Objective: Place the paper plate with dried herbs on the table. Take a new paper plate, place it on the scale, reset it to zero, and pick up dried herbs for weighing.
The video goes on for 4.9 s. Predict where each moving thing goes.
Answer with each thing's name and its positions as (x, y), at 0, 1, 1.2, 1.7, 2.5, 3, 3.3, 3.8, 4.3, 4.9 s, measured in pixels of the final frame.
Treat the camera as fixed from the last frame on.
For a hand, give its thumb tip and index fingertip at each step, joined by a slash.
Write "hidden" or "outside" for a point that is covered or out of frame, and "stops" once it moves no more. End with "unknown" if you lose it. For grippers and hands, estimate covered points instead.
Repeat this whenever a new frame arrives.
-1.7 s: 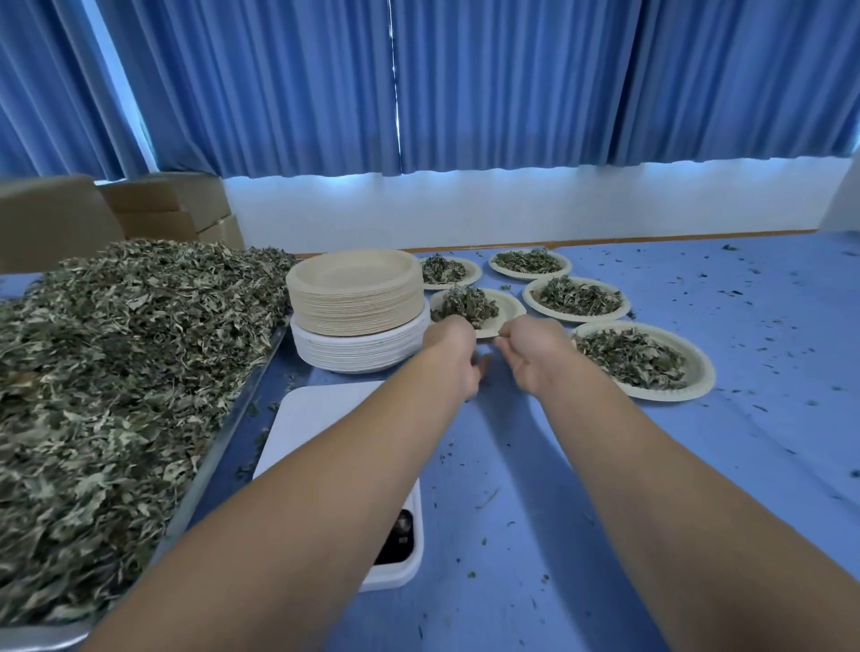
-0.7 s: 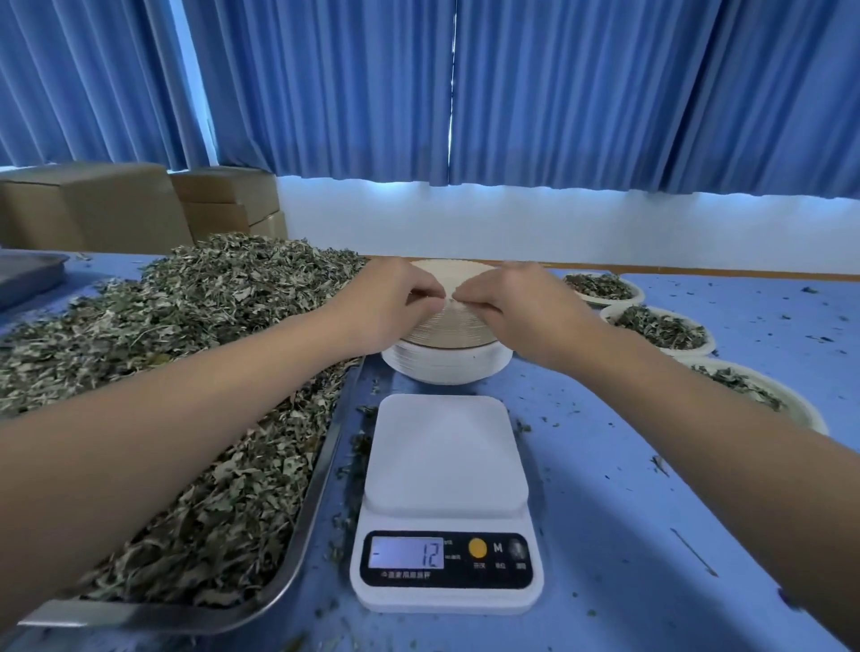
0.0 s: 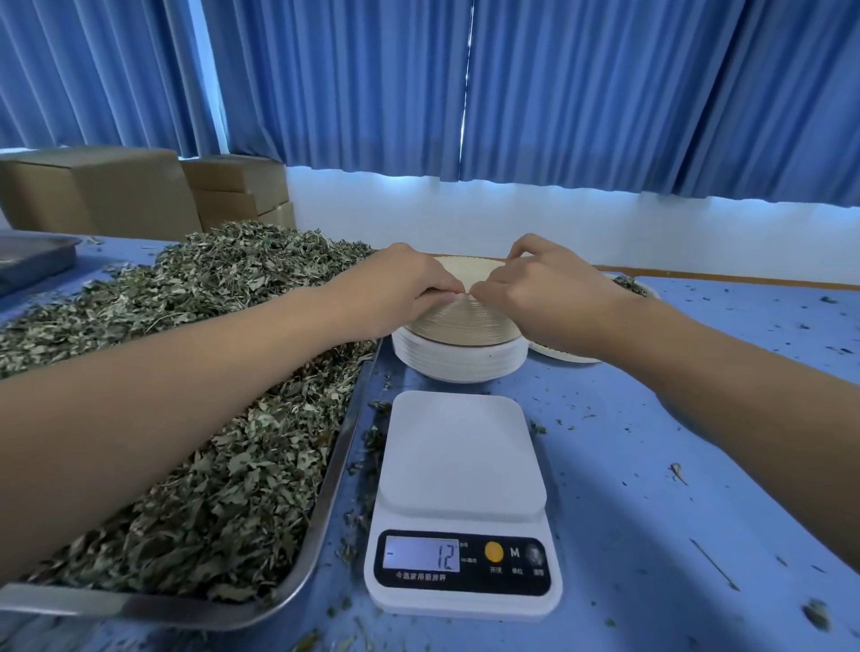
beige paper plate: (466, 276) (481, 428) stops
handful of dried herbs: hidden hidden hidden hidden (329, 364) (419, 339) (489, 415) (485, 420) (485, 420) hidden
left hand: (456, 295)/(462, 304) (476, 500)/(482, 475) (457, 401)/(454, 409) (329, 421)/(350, 375) (324, 397)/(321, 362) (417, 354)/(413, 329) (484, 411)/(481, 379) (331, 431)/(331, 398) (323, 418)/(323, 402) (467, 345)/(461, 347)
right hand: (526, 286)/(491, 300) (590, 354)/(572, 391) (593, 380)/(595, 416) (572, 391)/(573, 403) (572, 406)/(563, 415) stops

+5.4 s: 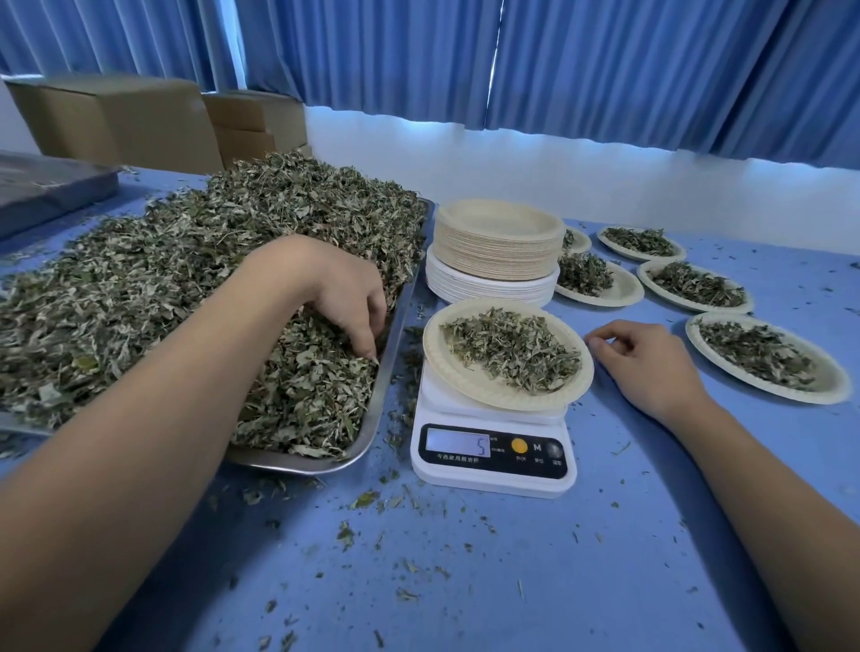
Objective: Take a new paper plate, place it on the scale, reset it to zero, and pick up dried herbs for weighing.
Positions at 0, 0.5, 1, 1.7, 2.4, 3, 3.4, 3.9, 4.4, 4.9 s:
beige paper plate: (508, 354) (508, 354) (508, 354) (508, 354) (508, 354) (508, 354) (508, 354) (508, 354) (510, 354) (593, 347)
left hand: (373, 359)/(372, 345) (363, 381)/(372, 351) (362, 355)/(373, 340) (395, 261)/(401, 255) (373, 284)/(373, 307) (361, 336)/(350, 328) (350, 332)/(343, 313) (338, 298)/(358, 302) (451, 324)/(433, 329) (536, 331)/(520, 327)
right hand: (594, 341)/(583, 348) (592, 341)/(584, 349) (594, 341)/(585, 351) (596, 342)/(585, 350) (598, 342)/(586, 352) (596, 343)/(585, 352) (596, 341)/(586, 351) (597, 342)/(588, 352) (578, 321)/(569, 348) (626, 324)/(628, 349)

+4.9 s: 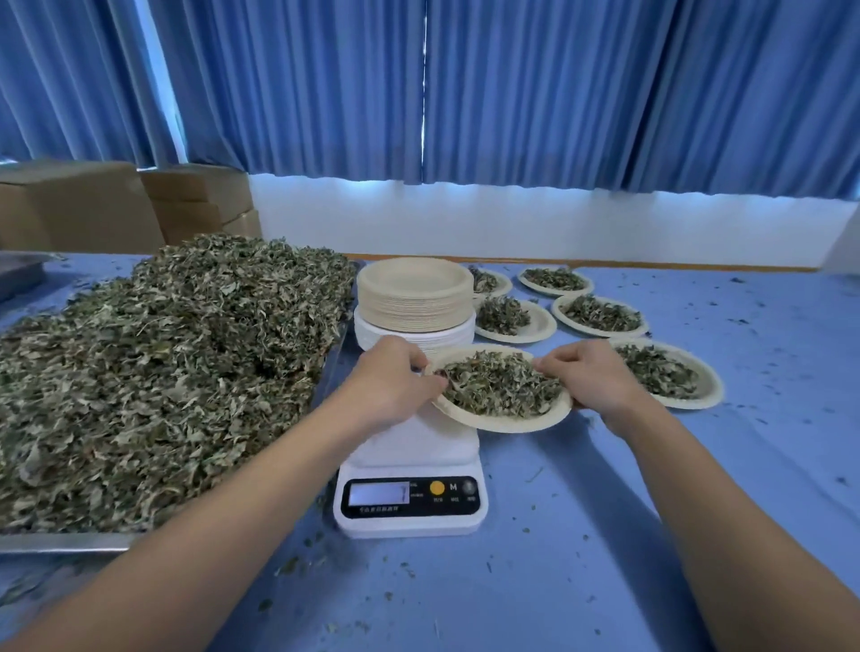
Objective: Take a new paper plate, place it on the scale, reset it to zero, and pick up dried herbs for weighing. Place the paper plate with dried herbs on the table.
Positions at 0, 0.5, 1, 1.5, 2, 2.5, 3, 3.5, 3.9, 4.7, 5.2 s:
beige paper plate: (497, 386) (535, 383) stops
beige paper plate: (415, 278) (415, 278) (415, 278) (415, 278) (423, 278) (423, 279) (424, 279) (421, 276) (417, 265) (410, 402) (412, 400)
left hand: (448, 377)/(434, 376) (481, 369)/(474, 367) (516, 372)/(503, 367) (406, 290)/(418, 270) (412, 298)/(413, 289) (414, 292)/(415, 292) (415, 292)/(415, 292) (409, 290)/(397, 299) (412, 249)/(397, 258) (406, 446)/(419, 426) (295, 427)/(308, 376)
right hand: (531, 360)/(537, 381) (601, 361)/(612, 382) (552, 335)/(565, 367) (466, 370)/(478, 395) (478, 406)/(498, 430) (479, 409)/(495, 432) (478, 328)/(481, 351) (426, 281)/(426, 292) (424, 244)/(438, 253) (465, 422)/(462, 416) (504, 444)/(530, 455)

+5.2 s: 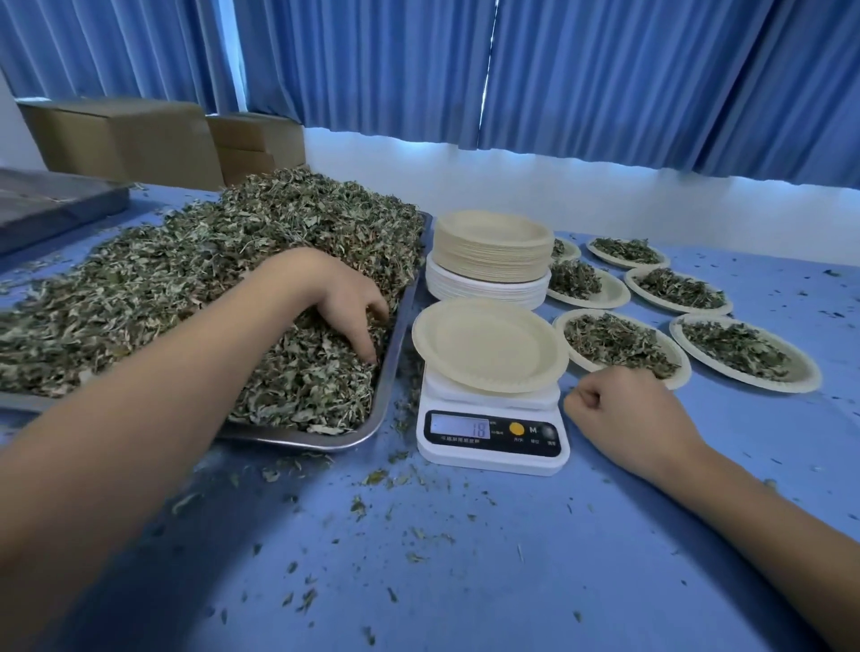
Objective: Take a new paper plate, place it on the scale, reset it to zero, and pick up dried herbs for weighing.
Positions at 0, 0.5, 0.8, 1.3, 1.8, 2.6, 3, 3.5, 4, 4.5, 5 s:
handful of dried herbs: hidden hidden hidden hidden hidden (353, 248) (352, 227) (454, 235) (485, 340) stops
left hand: (373, 357)/(382, 313) (385, 352)/(385, 326) (393, 351)/(396, 309) (369, 361)/(361, 342) (355, 333)/(376, 318) (368, 253)/(360, 236) (353, 230)/(354, 212) (462, 236)/(454, 215) (448, 270)/(440, 273) (368, 352)/(360, 328) (354, 289)/(361, 282)
right hand: (580, 399)/(612, 410) (574, 396)/(613, 414) (572, 394)/(615, 416) (567, 393)/(614, 415) stops

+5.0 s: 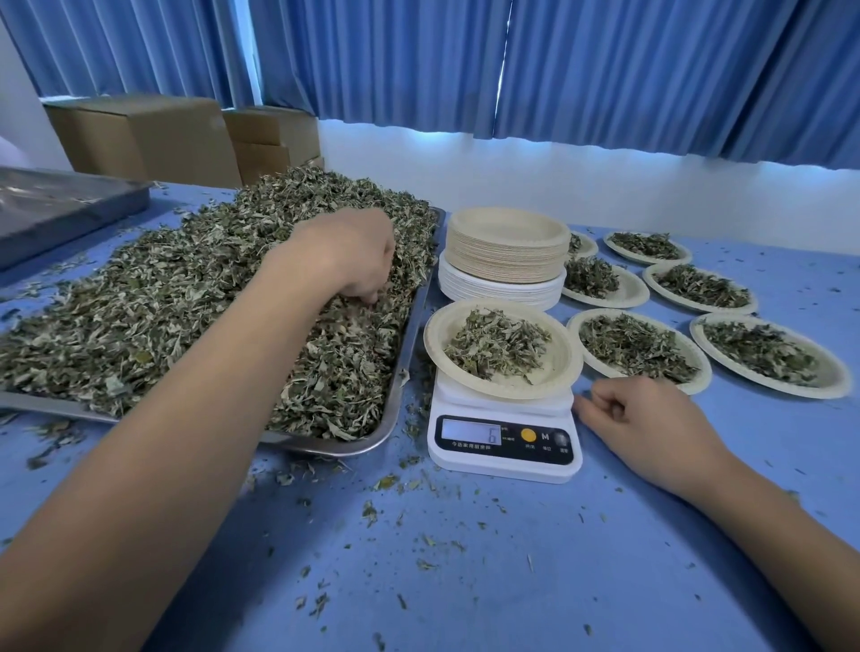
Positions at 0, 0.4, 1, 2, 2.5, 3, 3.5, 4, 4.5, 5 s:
beige paper plate: (503, 350) (503, 350) (503, 350) (503, 350) (503, 350) (503, 350) (503, 350) (506, 349) (579, 334) (746, 268)
left hand: (366, 293)/(373, 286) (446, 280)/(447, 266) (391, 335)/(394, 332) (385, 273)/(398, 272) (430, 259)/(437, 251) (442, 289)/(435, 296) (371, 351)/(374, 340) (449, 319)/(423, 334) (519, 329)/(522, 336) (693, 266)/(690, 269)
right hand: (575, 401)/(629, 426) (573, 401)/(629, 425) (574, 403)/(627, 428) (575, 403)/(629, 427) (576, 403)/(629, 428) (575, 404)/(630, 427) (573, 403)/(629, 428) (592, 356)/(596, 396) (644, 343)/(662, 361) (807, 288)/(807, 294)

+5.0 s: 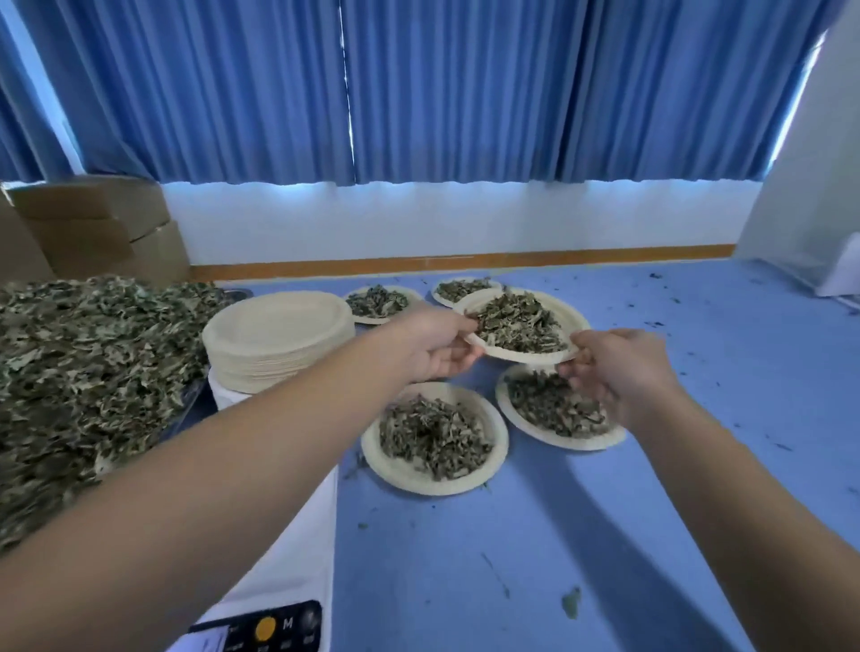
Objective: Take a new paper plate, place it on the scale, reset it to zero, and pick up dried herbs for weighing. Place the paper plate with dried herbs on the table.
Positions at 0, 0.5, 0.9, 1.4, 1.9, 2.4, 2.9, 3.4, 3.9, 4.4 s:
beige paper plate: (521, 324) (564, 287) (546, 292) stops
beige paper plate: (278, 325) (278, 325) (278, 325) (278, 325) (279, 318) (276, 322) (276, 321) (274, 321) (274, 319) (270, 306)
left hand: (472, 333)/(469, 337) (520, 284)/(523, 280) (514, 257)/(510, 256) (436, 252)/(442, 270) (245, 348)/(250, 364) (245, 350)/(254, 360) (243, 342)/(251, 349) (237, 341)/(241, 347) (235, 338)/(236, 347) (230, 317)/(238, 315)
right hand: (572, 337)/(574, 342) (586, 307)/(595, 312) (577, 297)/(580, 301) (434, 265)/(435, 283) (268, 346)/(274, 357) (263, 353)/(269, 359) (259, 342)/(266, 351) (256, 337)/(270, 340) (251, 341)/(270, 349) (272, 302)/(274, 293)

